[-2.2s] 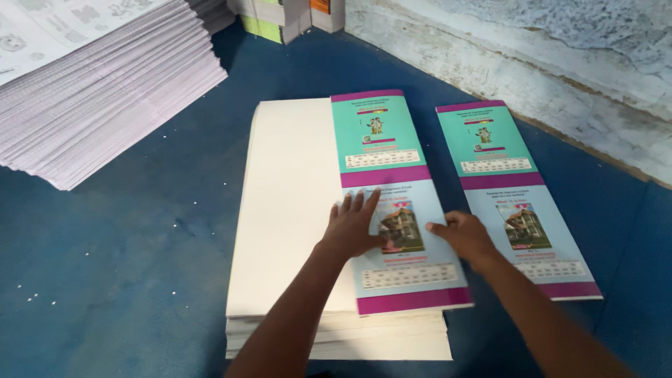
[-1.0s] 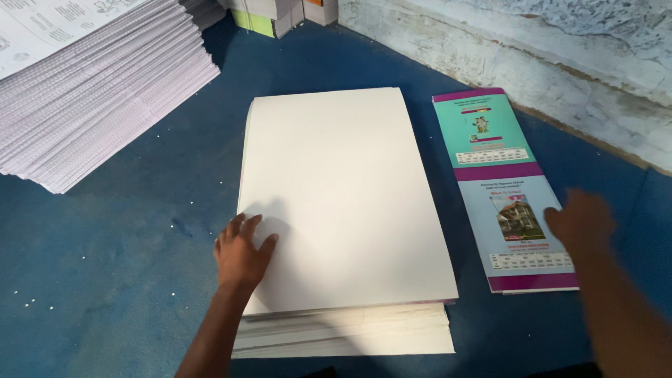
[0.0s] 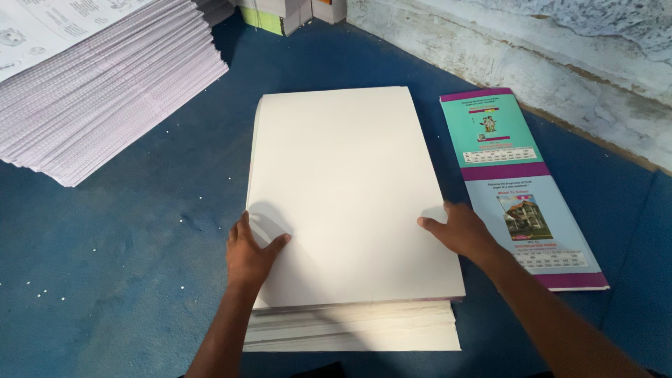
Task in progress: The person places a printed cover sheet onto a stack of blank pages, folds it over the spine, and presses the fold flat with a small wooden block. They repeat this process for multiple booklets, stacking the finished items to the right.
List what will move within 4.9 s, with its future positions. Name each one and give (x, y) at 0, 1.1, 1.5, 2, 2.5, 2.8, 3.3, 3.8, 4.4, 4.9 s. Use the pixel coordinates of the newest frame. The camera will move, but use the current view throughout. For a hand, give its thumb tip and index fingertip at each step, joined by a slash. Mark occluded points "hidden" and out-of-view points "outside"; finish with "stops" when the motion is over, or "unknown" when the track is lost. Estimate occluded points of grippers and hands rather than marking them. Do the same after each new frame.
left hand: (290, 240)/(241, 216) (247, 225)/(246, 227) (246, 222)/(242, 222) (247, 228)/(237, 220) (264, 235)/(262, 237) (257, 237)/(256, 245) (253, 232)/(283, 241) (314, 259)/(349, 278) (302, 252)/(354, 271) (283, 230)/(292, 231)
right hand: (420, 220)/(447, 206) (436, 207)/(429, 203) (427, 210)/(425, 203) (424, 212)/(424, 206) (428, 208)/(423, 205) stops

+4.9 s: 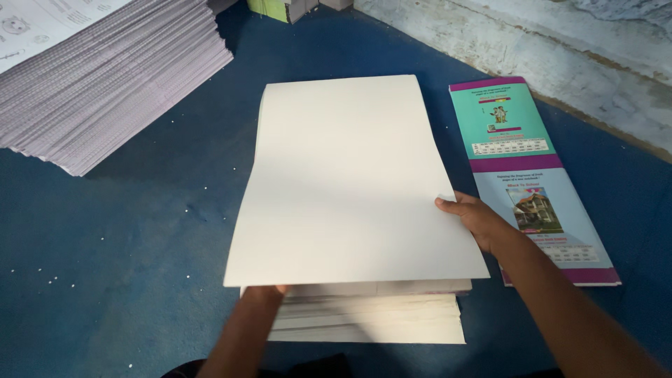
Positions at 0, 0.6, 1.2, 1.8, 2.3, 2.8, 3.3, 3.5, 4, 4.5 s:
teal and purple printed cover sheet: (348, 177) (364, 181) (391, 181) (396, 185) (404, 160) (377, 146) (360, 143) (359, 145) (359, 151) (354, 152)
left hand: (288, 222)/(297, 222) (268, 218)/(269, 215) (306, 217)/(288, 198) (318, 221)/(300, 202) (317, 214)/(328, 200) (336, 178)/(335, 196) (333, 184)/(328, 196) (326, 185)/(328, 196) (330, 198)/(306, 199) (326, 204)/(305, 195)
right hand: (435, 200)/(433, 200) (448, 202)/(455, 196) (486, 185)/(489, 166) (467, 157)/(464, 141) (397, 190)/(400, 156) (354, 200)/(358, 168) (359, 180)/(367, 145) (362, 174)/(382, 138) (357, 184)/(377, 146) (350, 189)/(367, 149)

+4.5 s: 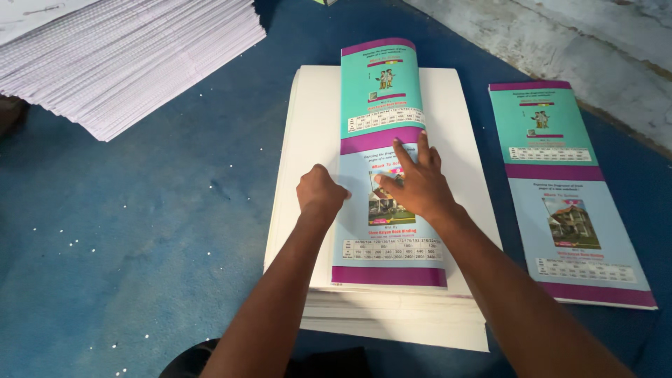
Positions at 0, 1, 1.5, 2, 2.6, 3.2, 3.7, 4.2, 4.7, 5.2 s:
small wooden block: hidden hidden hidden hidden hidden hidden (484, 232) (488, 248) (453, 186) (421, 191)
left hand: (349, 195)/(328, 184) (344, 195)/(328, 171) (352, 200)/(354, 183) (359, 212)/(376, 169) (369, 219)/(373, 180) (371, 223)/(371, 175) (367, 221)/(368, 173) (367, 221)/(367, 174) (372, 222)/(380, 168) (375, 226)/(383, 177)
right hand: (375, 182)/(396, 143) (372, 185)/(393, 145) (379, 177)/(391, 148) (386, 180)/(393, 149) (385, 181)/(393, 153) (474, 182)/(473, 173) (482, 246)/(487, 235) (485, 238)/(494, 223) (468, 200)/(458, 174) (444, 199)/(420, 179)

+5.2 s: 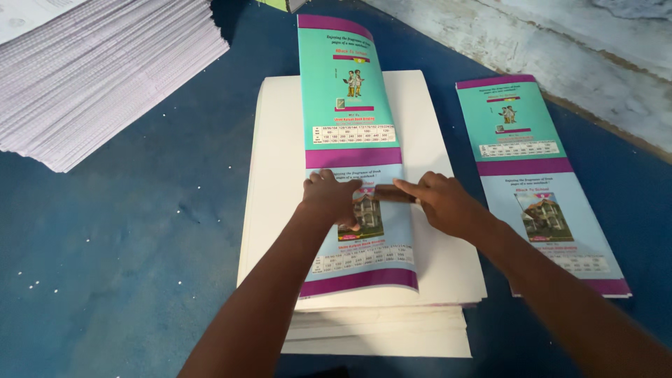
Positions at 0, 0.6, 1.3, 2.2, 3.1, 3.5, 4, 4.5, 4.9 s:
small wooden block: (398, 194) (391, 127) (394, 86) (390, 118) (388, 178) (390, 206) (395, 237) (399, 268) (402, 275)
left hand: (355, 233)/(359, 183) (357, 244)/(363, 190) (361, 252)/(364, 194) (356, 246)/(360, 190) (349, 233)/(344, 176) stops
right hand: (421, 201)/(395, 182) (411, 140)/(389, 113) (401, 105)/(400, 73) (405, 128)/(389, 108) (407, 186)/(386, 164) (410, 212)/(387, 193) (416, 241)/(389, 224) (429, 266)/(396, 253) (423, 273)/(391, 263)

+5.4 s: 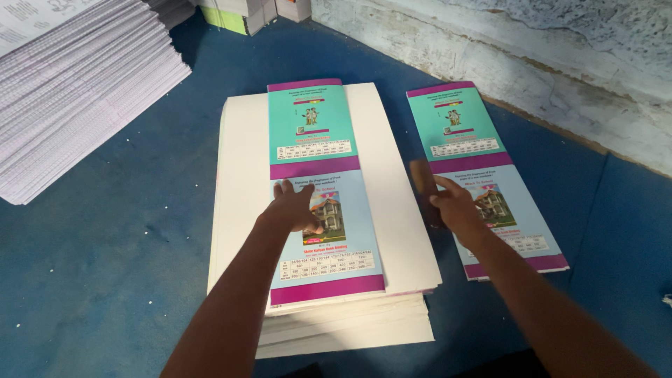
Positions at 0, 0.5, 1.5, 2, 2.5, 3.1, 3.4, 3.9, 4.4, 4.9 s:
teal and purple printed cover sheet: (315, 168) (315, 168) (362, 164) (408, 151) (479, 166) (475, 171) stops
teal and purple printed cover sheet: (245, 189) (245, 189) (245, 189) (245, 189) (245, 189) (245, 189) (245, 189) (318, 191) (322, 187) (343, 192)
small wooden block: (425, 189) (428, 210) hidden hidden hidden hidden hidden hidden hidden hidden
left hand: (320, 235)/(312, 186) (320, 236)/(311, 185) (347, 223)/(333, 179) (364, 229)/(331, 183) (360, 231)/(328, 186) (268, 221)/(265, 197) (252, 243)/(216, 219) (259, 246)/(211, 227) (242, 233)/(205, 228) (257, 236)/(245, 223)
right hand: (431, 198)/(429, 178) (423, 202)/(431, 191) (409, 204)/(419, 208) (456, 190)/(465, 181) (528, 199)/(543, 183) (460, 187)/(466, 184) (400, 206)/(421, 198) (399, 213)/(415, 194) (414, 193)/(415, 179) (433, 193)/(435, 167)

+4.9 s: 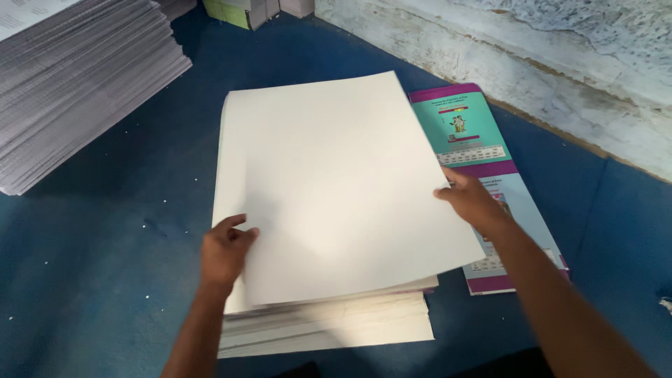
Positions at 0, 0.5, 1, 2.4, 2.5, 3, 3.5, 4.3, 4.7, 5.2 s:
teal and purple printed cover sheet: (344, 189) (350, 188) (366, 164) (298, 157) (297, 159) (296, 161) (294, 162) (294, 162) (297, 158) (307, 157)
left hand: (256, 232)/(244, 219) (292, 234)/(279, 218) (300, 226)/(309, 204) (307, 204)/(283, 201) (308, 208)/(284, 204) (304, 210)/(280, 200) (303, 211)/(278, 198) (297, 210)/(289, 185) (311, 213)/(304, 196) (316, 229)/(324, 185)
right hand: (434, 193)/(436, 167) (429, 166)/(426, 148) (375, 199)/(371, 169) (331, 197)/(348, 152) (331, 199)/(346, 155) (328, 203)/(341, 157) (327, 202)/(340, 156) (324, 205)/(337, 159) (342, 179)/(340, 155) (343, 188)/(348, 159)

